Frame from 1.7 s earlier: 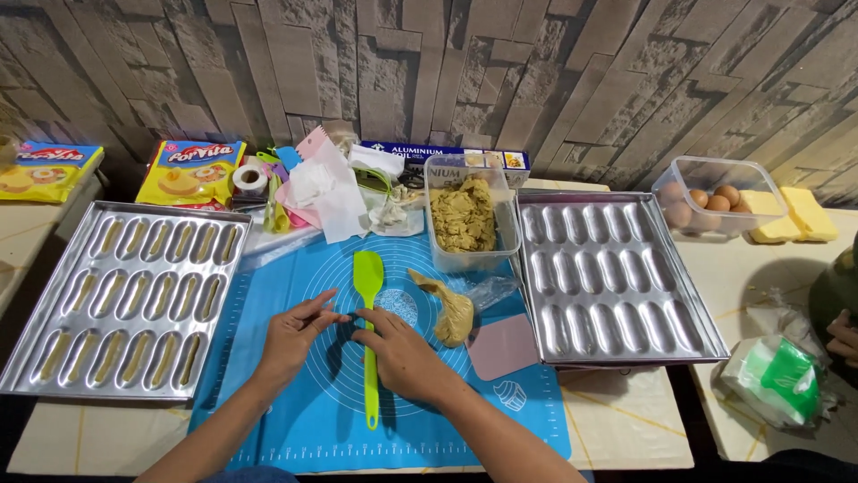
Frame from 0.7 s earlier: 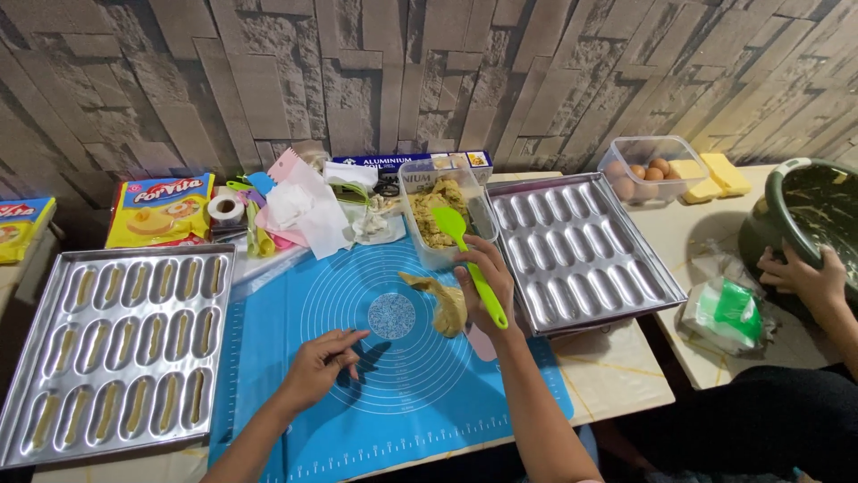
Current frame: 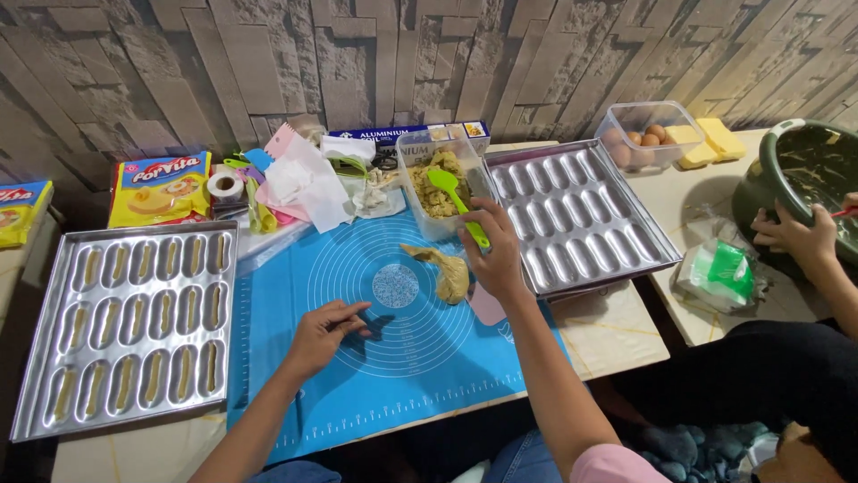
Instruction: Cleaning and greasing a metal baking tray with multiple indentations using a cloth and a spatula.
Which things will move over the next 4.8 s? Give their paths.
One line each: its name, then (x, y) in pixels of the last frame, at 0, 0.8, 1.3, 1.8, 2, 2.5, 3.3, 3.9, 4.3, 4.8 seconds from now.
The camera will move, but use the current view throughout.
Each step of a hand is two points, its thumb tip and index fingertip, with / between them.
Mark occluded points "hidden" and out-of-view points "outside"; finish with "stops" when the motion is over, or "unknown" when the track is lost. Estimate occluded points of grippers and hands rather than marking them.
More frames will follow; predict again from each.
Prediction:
empty metal baking tray with oblong indentations: (574, 216) (569, 216) (597, 204) (656, 125) (564, 167) (387, 348) (370, 348) (385, 347) (391, 346) (394, 351)
crumpled white wiping cloth: (379, 200) (379, 200) (379, 200) (379, 200) (379, 200) (379, 200) (379, 200) (379, 200) (376, 181) (355, 255)
left hand: (362, 323)/(372, 304) (371, 332)/(378, 338) (372, 330)/(381, 321) (366, 324)/(372, 319) (344, 308)/(357, 310) (236, 317)/(282, 288) (272, 324)/(247, 296) (297, 330)/(266, 293) (297, 336)/(280, 297) (300, 338)/(281, 298)
right hand: (461, 228)/(461, 218) (649, 230)/(666, 232) (692, 237)/(685, 237) (728, 213)/(719, 239) (660, 241)/(666, 230) (485, 356)/(475, 343) (435, 272)/(436, 264) (385, 213)/(383, 218) (383, 198)/(380, 205) (376, 260)/(360, 250)

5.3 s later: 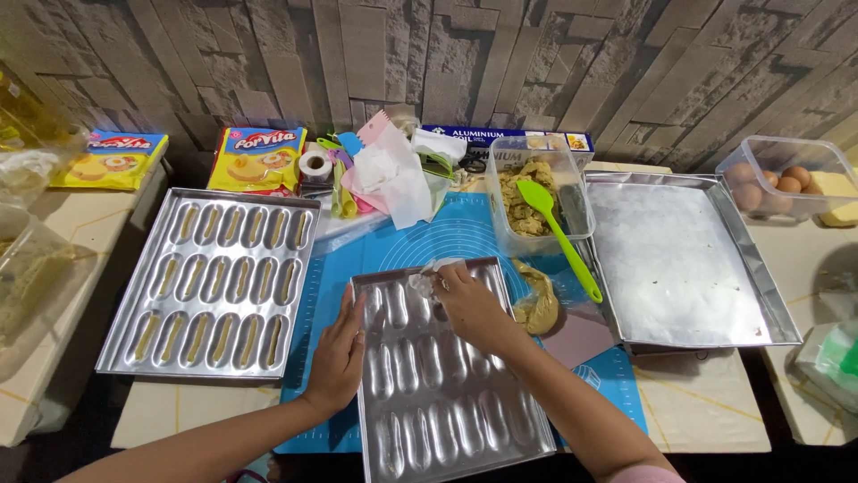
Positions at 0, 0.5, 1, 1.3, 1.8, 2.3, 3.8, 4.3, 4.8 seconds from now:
crumpled white wiping cloth: (429, 276) (444, 308) (408, 279) (415, 295) (440, 282) (462, 281) (396, 307) (355, 305) (343, 311)
right hand: (456, 298)/(436, 286) (461, 324)/(462, 337) (440, 307)/(408, 279) (440, 329)/(420, 306) (452, 308)/(437, 293) (465, 320)/(456, 294) (428, 331)/(419, 292) (385, 330)/(389, 286) (370, 352)/(369, 320)

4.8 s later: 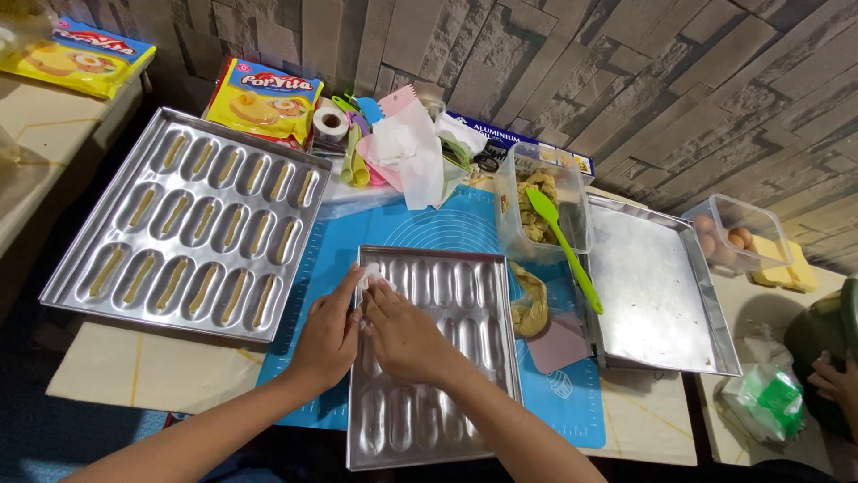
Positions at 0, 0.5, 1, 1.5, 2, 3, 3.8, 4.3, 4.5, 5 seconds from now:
crumpled white wiping cloth: (371, 279) (383, 371) (469, 368) (473, 310) (462, 352) (480, 306) (479, 275) (429, 263) (396, 260) (376, 300)
right hand: (366, 328)/(365, 296) (383, 411)/(387, 363) (451, 401)/(477, 358) (500, 321)/(484, 300) (454, 377)/(461, 350) (448, 331)/(480, 294) (491, 296)/(484, 266) (420, 303)/(423, 269) (388, 303)/(388, 268) (370, 349)/(366, 308)

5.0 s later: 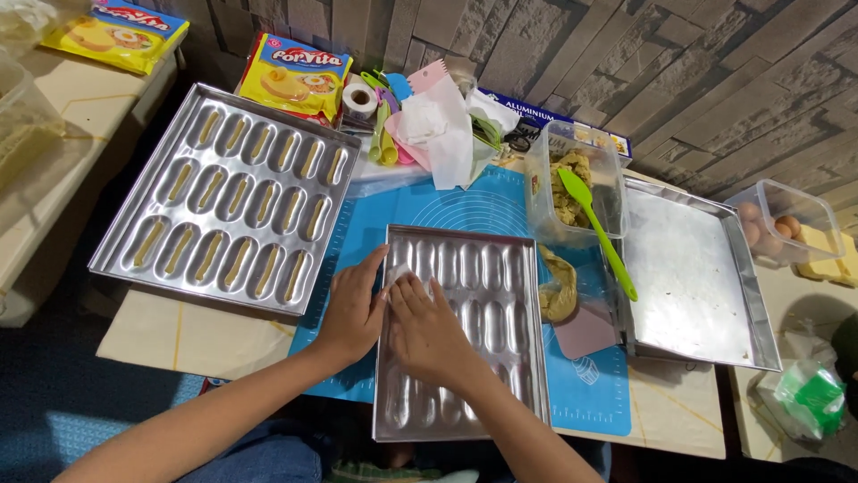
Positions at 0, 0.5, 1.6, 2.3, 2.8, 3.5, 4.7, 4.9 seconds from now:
crumpled white wiping cloth: (401, 282) (409, 304) (425, 274) (482, 327) (474, 316) (473, 307) (473, 249) (470, 246)
left hand: (381, 290)/(387, 248) (385, 291)/(386, 250) (378, 290)/(386, 250) (383, 309)/(390, 267) (394, 367)/(399, 314) (398, 369)/(391, 307) (395, 356)/(375, 301) (398, 271)/(367, 235)
right hand: (394, 329)/(391, 289) (391, 353)/(406, 306) (390, 320)/(416, 278) (450, 377)/(471, 329) (449, 360)/(463, 322) (442, 364)/(460, 312) (462, 295)/(462, 251) (463, 293)/(464, 258)

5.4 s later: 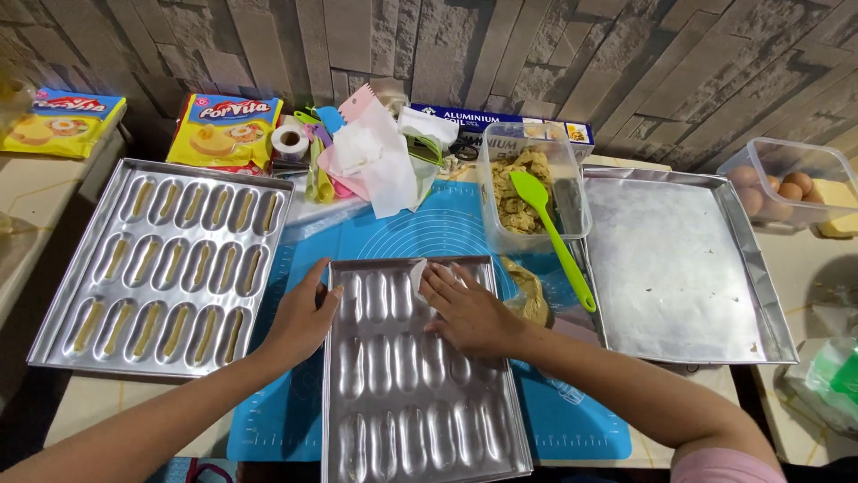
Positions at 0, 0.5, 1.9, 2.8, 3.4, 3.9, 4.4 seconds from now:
crumpled white wiping cloth: (420, 276) (417, 342) (445, 266) (437, 351) (438, 356) (444, 347) (450, 358)
left hand: (336, 292)/(325, 262) (331, 289)/(319, 259) (330, 296)/(329, 268) (331, 294)/(325, 262) (305, 233)/(300, 201) (186, 134)/(169, 126) (180, 116)/(155, 148)
right hand: (423, 326)/(416, 283) (424, 407)/(410, 349) (459, 308)/(450, 271) (449, 374)/(439, 377) (454, 379)/(431, 376) (459, 356)/(438, 351) (466, 371)/(439, 362)

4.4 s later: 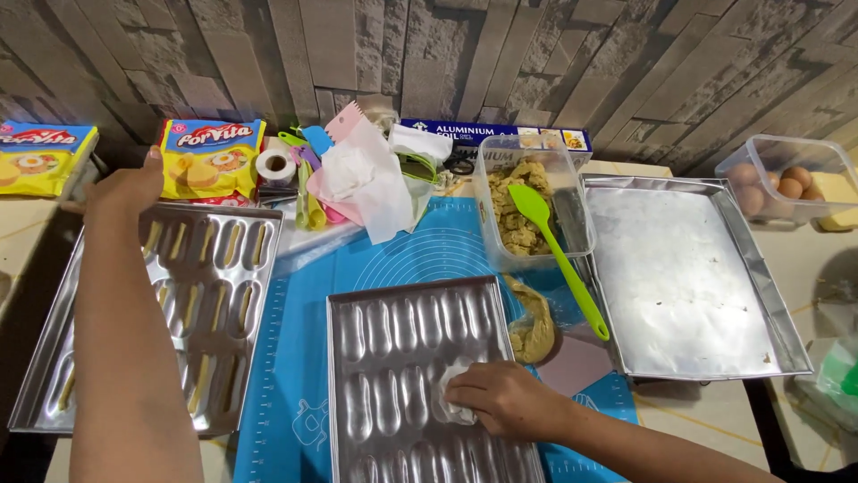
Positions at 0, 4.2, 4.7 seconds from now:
crumpled white wiping cloth: (456, 392) (464, 384) (460, 373)
left hand: (154, 150)/(129, 184) (373, 273)/(374, 265) (357, 290)/(368, 275)
right hand: (473, 405)/(444, 397) outside (494, 386)/(447, 378)

